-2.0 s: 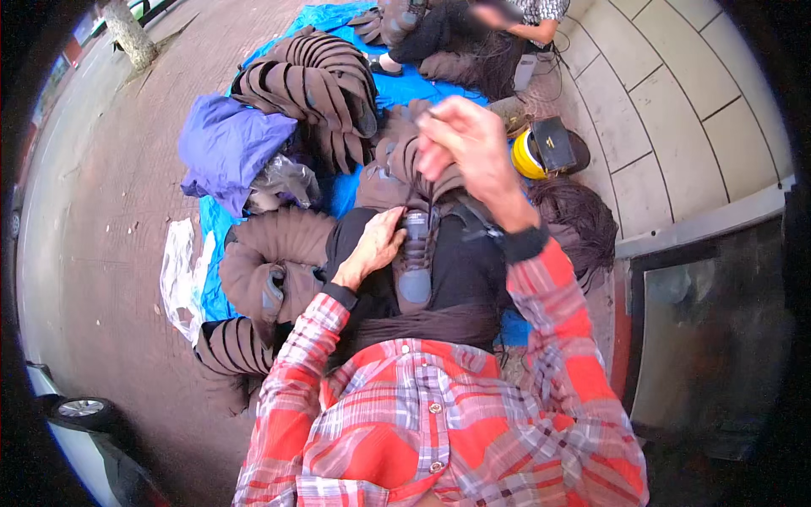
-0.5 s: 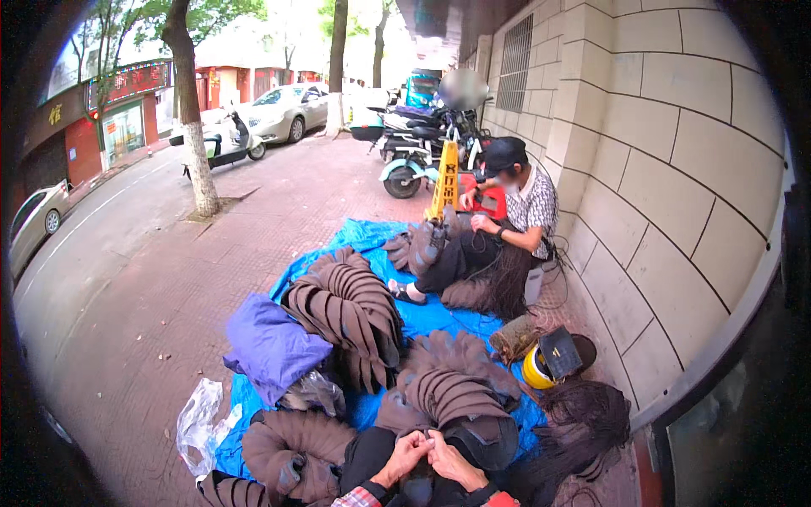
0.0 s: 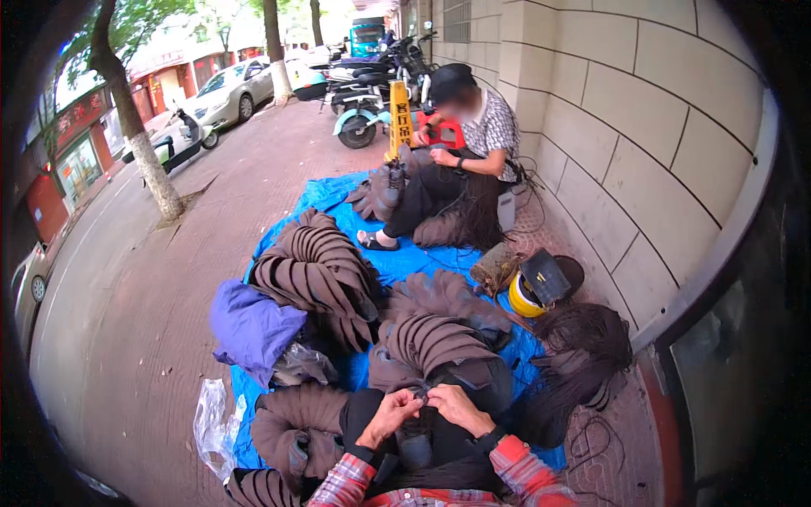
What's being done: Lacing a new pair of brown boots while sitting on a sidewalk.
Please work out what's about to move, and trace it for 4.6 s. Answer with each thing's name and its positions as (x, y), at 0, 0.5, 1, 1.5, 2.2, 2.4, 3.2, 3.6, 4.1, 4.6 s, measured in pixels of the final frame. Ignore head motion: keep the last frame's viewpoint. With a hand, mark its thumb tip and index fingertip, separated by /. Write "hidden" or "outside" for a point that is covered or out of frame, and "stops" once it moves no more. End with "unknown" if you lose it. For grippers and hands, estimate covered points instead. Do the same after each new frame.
brown boot upper with blue-grey tongue: (482, 384) (482, 384) (482, 384) (482, 384) (482, 384) (482, 384) (482, 384) (479, 389) (486, 394) (416, 434)
dark brown shoelace: (422, 401) (420, 408) (421, 407) (423, 404) (431, 400) (419, 411) (426, 424) hidden hidden hidden
left hand: (421, 399)/(417, 406) (424, 410)/(422, 411) (422, 400)/(420, 403) (426, 400)/(429, 405) (430, 406)/(434, 403) (394, 407)/(393, 398) (416, 400)/(410, 391) (402, 400)/(416, 398) (475, 363)/(481, 362) (393, 402)/(395, 394)
right hand: (430, 399)/(430, 395) (432, 403)/(423, 399) (427, 396)/(427, 392) (428, 401)/(432, 394) (433, 376)/(434, 380) (438, 391)/(442, 391) (429, 382)/(429, 379) (495, 377)/(524, 345) (516, 367)/(510, 356) (414, 404)/(402, 395)

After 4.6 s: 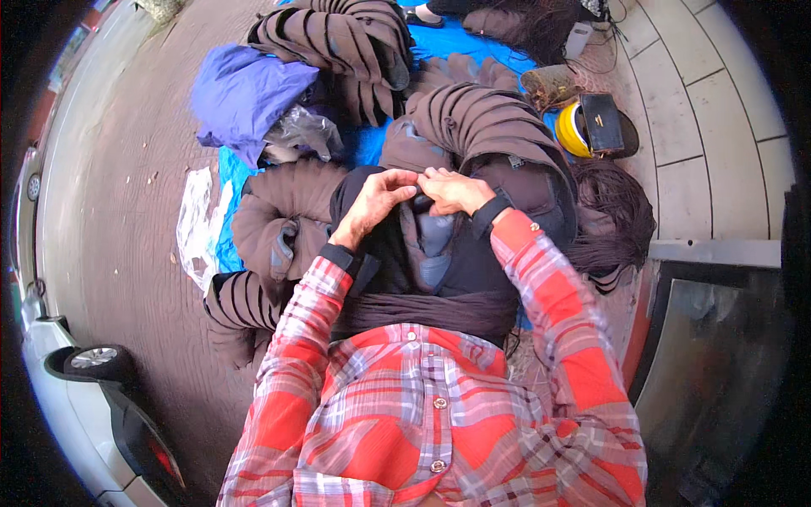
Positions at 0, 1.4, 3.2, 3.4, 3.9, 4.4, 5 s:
brown boot upper with blue-grey tongue: (431, 238) (424, 242) (411, 234) (408, 233) (418, 219) (413, 230) (424, 223)
left hand: (415, 189)/(417, 179) (405, 215)/(393, 180) (384, 233)/(370, 214) (388, 216)/(391, 165) (396, 161)/(400, 142) (407, 196)/(399, 163) (430, 165)/(421, 155)
right hand: (435, 198)/(422, 183) (404, 182)/(404, 169) (409, 164)/(408, 150) (396, 178)/(402, 157) (413, 160)/(418, 149) (403, 156)/(412, 140) (461, 187)/(447, 182)

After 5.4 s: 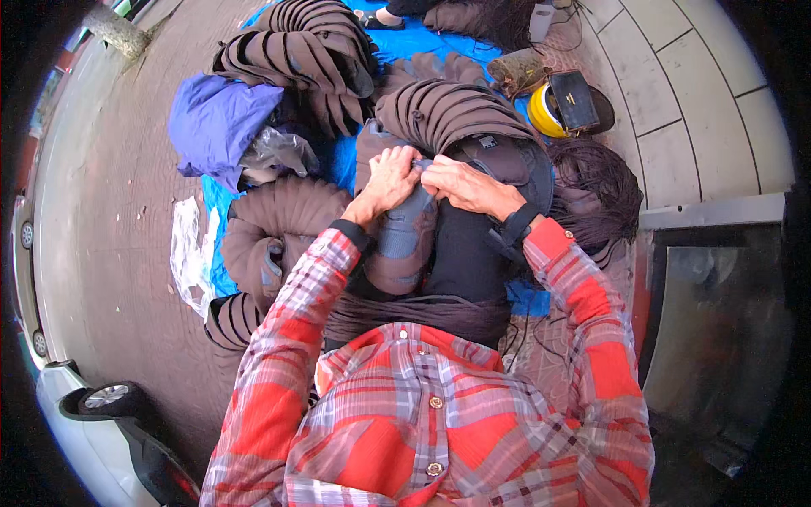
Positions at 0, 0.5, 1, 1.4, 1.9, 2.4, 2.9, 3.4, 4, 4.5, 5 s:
brown boot upper with blue-grey tongue: (402, 231) (400, 228) (394, 219) (399, 213) (399, 213) (399, 213) (399, 213) (399, 213) (399, 213) (397, 220) (398, 220)
dark brown shoelace: hidden hidden hidden (417, 284) (376, 230) (394, 272) (410, 255) (407, 305) (470, 288) (400, 221) (405, 220)
left hand: (420, 172)/(416, 159) (392, 201)/(366, 177) (383, 235)/(368, 209) (387, 253)/(381, 225) (162, 210)/(171, 221) (261, 227)/(272, 198) (271, 244)/(272, 263) (390, 308)/(389, 301) (356, 333)/(357, 326) (386, 219)/(386, 207) (396, 220)/(392, 214)
right hand: (441, 193)/(438, 189) (401, 168)/(400, 154) (403, 155)/(404, 144) (442, 286)/(449, 285) (522, 274)/(516, 280) (438, 280)/(437, 275) (526, 263)/(525, 260) (419, 326)/(410, 319) (561, 251)/(556, 240) (420, 226)/(421, 220) (420, 229)/(422, 221)

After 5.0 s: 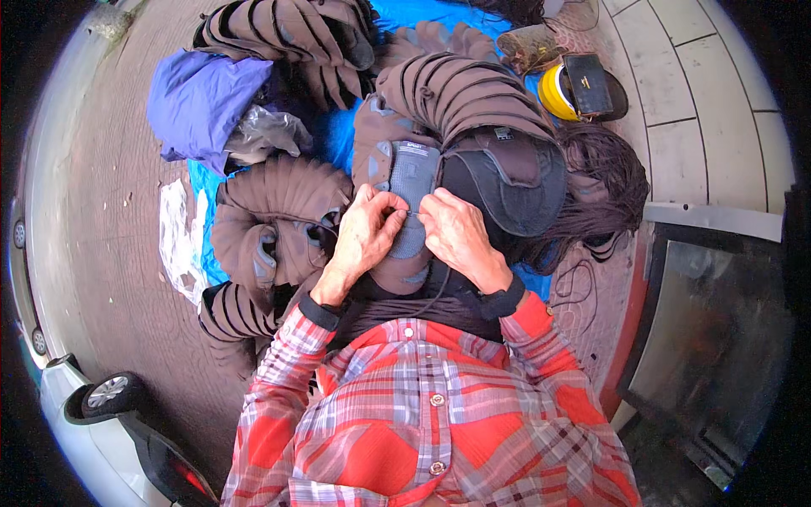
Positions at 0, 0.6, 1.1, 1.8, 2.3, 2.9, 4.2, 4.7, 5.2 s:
dark brown shoelace: (413, 215) (409, 215) (404, 212) (405, 212) (386, 205) (379, 206) (488, 236) (440, 220) (420, 218)
left hand: (403, 215)/(398, 207) (400, 214)/(396, 208) (399, 213)/(395, 207) (397, 218)/(396, 208) (222, 164)/(224, 156) (204, 137)/(211, 140) (110, 188)/(109, 170) (418, 177)/(426, 178) (409, 198)/(412, 193)
right hand: (429, 226)/(432, 218) (423, 224)/(425, 217) (419, 230)/(417, 216) (420, 222)/(409, 204) (419, 246)/(428, 218) (343, 268)/(343, 259) (692, 282)/(689, 273) (484, 203)/(476, 199) (436, 226)/(439, 232)

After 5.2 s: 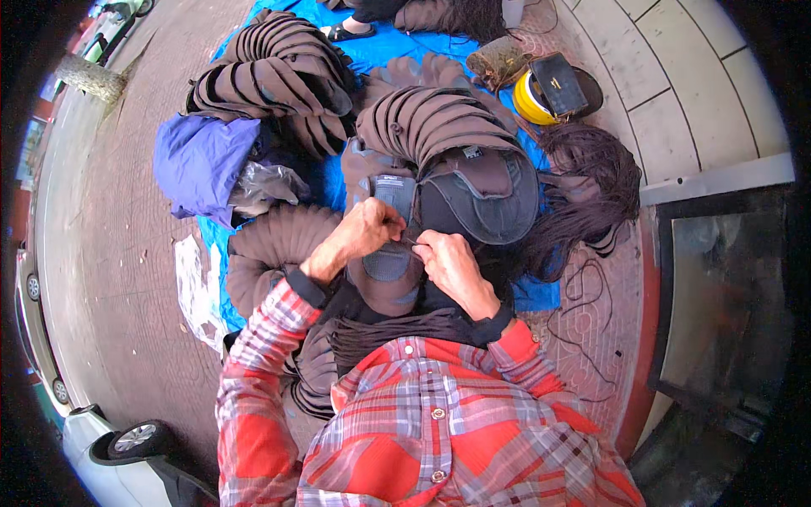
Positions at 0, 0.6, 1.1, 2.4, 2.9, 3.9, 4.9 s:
dark brown shoelace: (408, 243) (408, 243) (401, 246) (390, 229) (374, 226) (376, 242) (394, 211)
left hand: (395, 227)/(398, 222) (406, 227)/(412, 228) (397, 243)/(400, 246) (364, 208)/(366, 204) (357, 228)/(362, 218) (374, 242)/(369, 246) (363, 238)/(364, 240)
right hand: (422, 248)/(426, 253) (423, 250)/(422, 247) (413, 255)/(417, 250) (403, 191)/(394, 204) (383, 226)/(380, 227) (388, 238)/(378, 229) (418, 161)/(418, 155)

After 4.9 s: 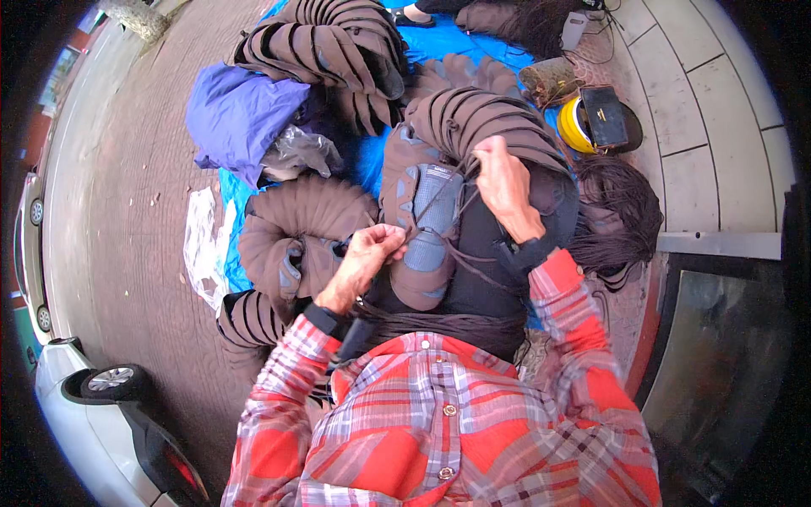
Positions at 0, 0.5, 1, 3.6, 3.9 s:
dark brown shoelace: (433, 209) (441, 224) (439, 227) (468, 152) (486, 151)
left hand: (396, 229)/(397, 231) (431, 176)/(440, 179) (438, 189)/(446, 193) (404, 227)/(398, 240) (413, 231)/(407, 245)
right hand: (467, 165)/(468, 159) (462, 173)/(453, 173) (438, 180)/(437, 173) unknown

